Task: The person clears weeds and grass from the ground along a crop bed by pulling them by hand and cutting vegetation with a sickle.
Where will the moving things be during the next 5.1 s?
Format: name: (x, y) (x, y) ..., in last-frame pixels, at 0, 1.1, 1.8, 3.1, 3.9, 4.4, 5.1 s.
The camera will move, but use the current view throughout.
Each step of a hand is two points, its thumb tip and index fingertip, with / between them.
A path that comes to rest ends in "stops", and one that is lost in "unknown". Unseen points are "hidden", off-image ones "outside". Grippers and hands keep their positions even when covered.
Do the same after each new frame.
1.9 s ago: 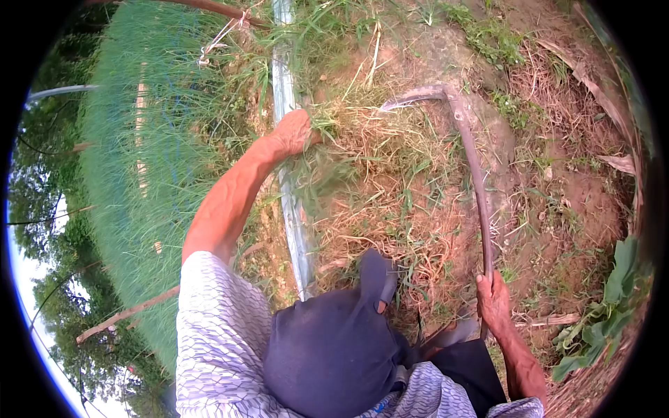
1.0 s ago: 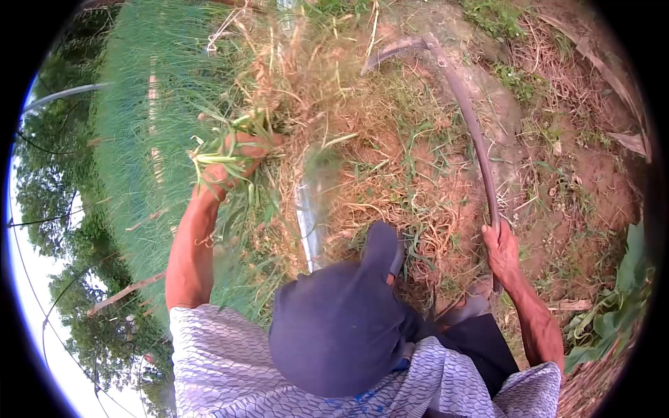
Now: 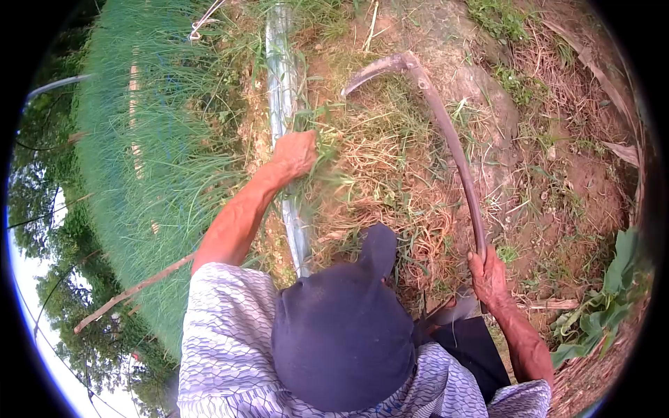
long wooden-handled sickle: (458, 157) (459, 116) (481, 159) (492, 218) (495, 217) (549, 100) outside
long pale blue-white pipe: (289, 204) (289, 204) (289, 204) (272, 158) (287, 77) stops
bunch of long green grass: (319, 159) (321, 195) (380, 186) stops
left hand: (311, 146)/(307, 146) (316, 188)/(305, 186) (303, 143)/(283, 111) (267, 150)/(261, 119) (322, 55)/(322, 44) (363, 191)/(368, 182) (258, 38)/(261, 30)
right hand: (471, 255)/(481, 251) (463, 228)/(468, 230) (488, 256)/(494, 260) (499, 318)/(508, 316) (500, 312)/(508, 319) (554, 267)/(564, 278) (490, 96)/(503, 110)

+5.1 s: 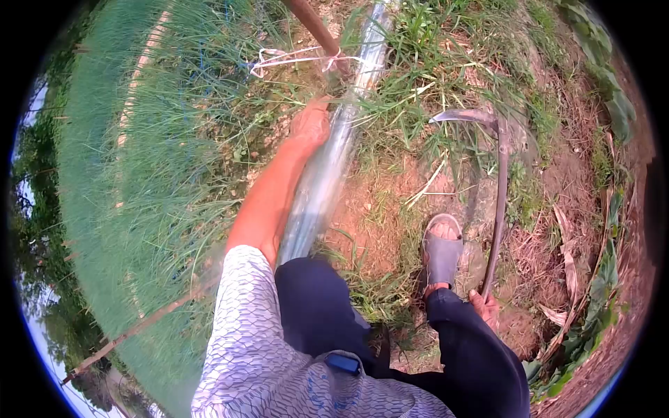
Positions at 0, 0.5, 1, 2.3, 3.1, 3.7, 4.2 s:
long wooden-handled sickle: (502, 193) (480, 199) (489, 206) (501, 201) (482, 201) (479, 187) (473, 196)
small tuft of green grass: hidden hidden hidden (420, 133) (453, 205) (425, 216) (425, 216)
left hand: (323, 116)/(328, 104) (316, 116)/(314, 116) (325, 137)/(323, 144) (415, 133)/(420, 137) (430, 200)/(418, 201) (396, 115)/(393, 113) (427, 185)/(416, 179)
right hand: (472, 292)/(474, 301) (456, 292)/(459, 297) (466, 294)/(466, 297) (469, 281)/(475, 288) (473, 283)/(476, 286) (466, 279)/(471, 280) (446, 240)/(451, 240)

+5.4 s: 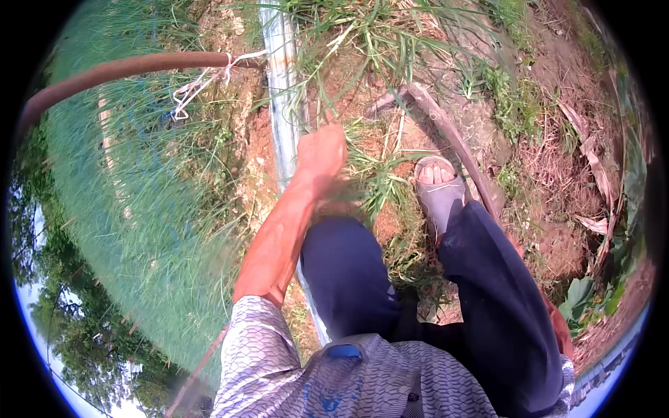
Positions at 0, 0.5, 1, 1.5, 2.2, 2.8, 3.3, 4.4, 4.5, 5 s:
long wooden-handled sickle: (460, 148) (434, 132) (513, 115) (529, 68) outside outside outside (482, 54) (476, 48) (482, 81)
spreading clump of long-bladed grass: (366, 29) (366, 29) (366, 29) (366, 29) (366, 29) (366, 29) (366, 29) (385, 4) (384, 2) (409, 4)
left hand: (338, 139)/(334, 136) (327, 139)/(325, 134) (311, 85)/(308, 82) (367, 202)/(364, 193) (356, 150)/(356, 153) (340, 14)/(353, 42) outside/(457, 3) outside outside (392, 0)/outside
right hand: (493, 234)/(499, 231) (478, 229)/(483, 221) (499, 221)/(502, 222) (518, 166)/(515, 175) (457, 20)/(463, 27) (452, 34)/(460, 42) (499, 51)/(501, 62) (486, 138)/(477, 146) (483, 129)/(475, 139) (487, 161)/(480, 166)

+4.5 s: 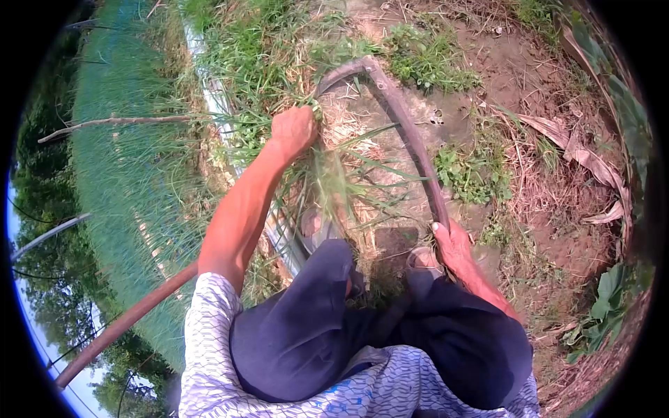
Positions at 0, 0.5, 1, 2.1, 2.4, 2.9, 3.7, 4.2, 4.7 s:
long wooden-handled sickle: (414, 138) (437, 158) (426, 137) (441, 128) (439, 128) (423, 130) (423, 128) (412, 176) (409, 147)
spreading clump of long-bladed grass: (319, 141) (327, 156) (331, 177) (331, 177) (349, 220) hidden hidden hidden hidden
bundle of dry straw: (343, 131) (343, 131) (343, 131) (319, 130) (347, 200) (362, 231) stops
left hand: (313, 119)/(304, 121) (321, 144)/(311, 147) (328, 140)/(313, 132) (311, 146)/(294, 144) (369, 243)/(347, 244) (322, 159)/(296, 138) (309, 175)/(302, 173) (309, 177)/(305, 176) (323, 180)/(303, 178)
right hand: (436, 225)/(437, 229) (455, 241)/(456, 241) (444, 228)/(446, 232) (444, 231)/(448, 237) (449, 231)/(451, 235) (454, 231)/(452, 228) (449, 235)/(450, 233) (447, 262)/(454, 257) (442, 250)/(453, 243)

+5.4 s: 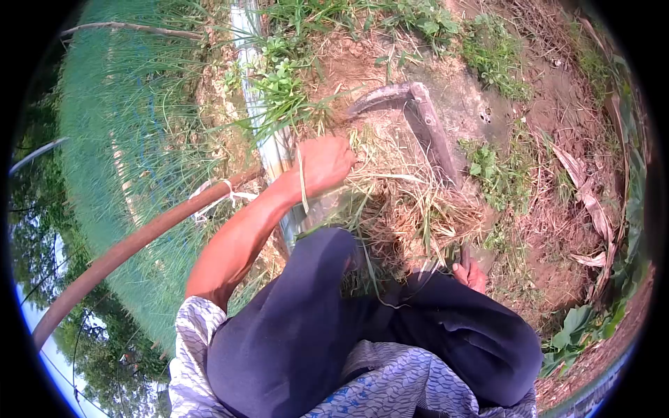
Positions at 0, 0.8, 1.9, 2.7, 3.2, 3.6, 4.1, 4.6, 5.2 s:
long wooden-handled sickle: (445, 162) (413, 114) (417, 93) (468, 157) (472, 80) (415, 69) (437, 138) (490, 115) (469, 108)
bunch of leafy green weeds and grass: (280, 92) (278, 79) (267, 64) (341, 150) (309, 38) (310, 42) (344, 110) (295, 114) (380, 221)
left hand: (350, 154)/(335, 160) (296, 108)/(291, 105) (290, 60)/(285, 54) (343, 156)/(330, 145) (311, 32)/(317, 15) (310, 41)/(305, 44) (340, 109)/(327, 109) (306, 93)/(288, 93) (378, 203)/(370, 191)
right hand: (453, 262)/(461, 261) (439, 233)/(444, 230) (453, 195)/(452, 195) (471, 261)/(476, 261) (479, 197)/(476, 199) (436, 167)/(444, 170) (453, 242)/(458, 238) (480, 224)/(484, 225) (467, 227)/(471, 224)

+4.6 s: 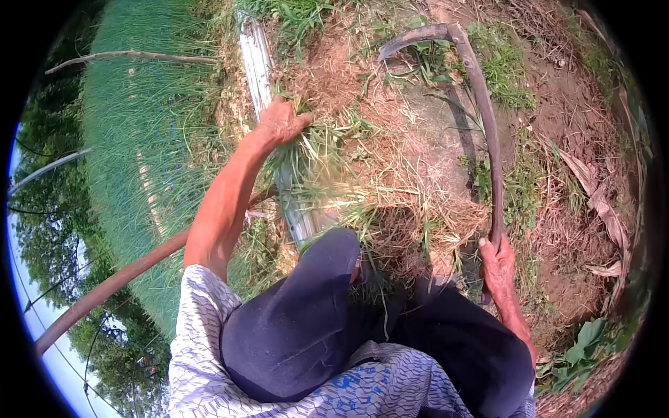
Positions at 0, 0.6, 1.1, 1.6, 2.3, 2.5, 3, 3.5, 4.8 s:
long wooden-handled sickle: (490, 127) (468, 123) (459, 135) (457, 132) (456, 128) (455, 126) (500, 143) (540, 187) (539, 164)
bunch of leafy green weeds and grass: (305, 136) (387, 237) (354, 188) (354, 188) (354, 188) (354, 188) (354, 188) (391, 273) (384, 222)
small weed sprig with roots: hidden hidden hidden hidden (249, 147) (208, 100) hidden hidden hidden
left hand: (311, 118)/(296, 117) (379, 220)/(373, 210) (298, 147)/(295, 139) (263, 150)/(263, 156) (257, 148)/(259, 152) (206, 87)/(219, 106) (320, 140)/(302, 121) (408, 258)/(408, 238) (396, 35)/(391, 30)
right hand: (482, 239)/(487, 239) (468, 242)/(474, 239) (464, 251)/(469, 247) (466, 245)/(471, 239) (468, 243)/(472, 238) (471, 238)/(472, 237) (475, 250)/(478, 250) (493, 264)/(494, 267) (488, 252)/(487, 252)

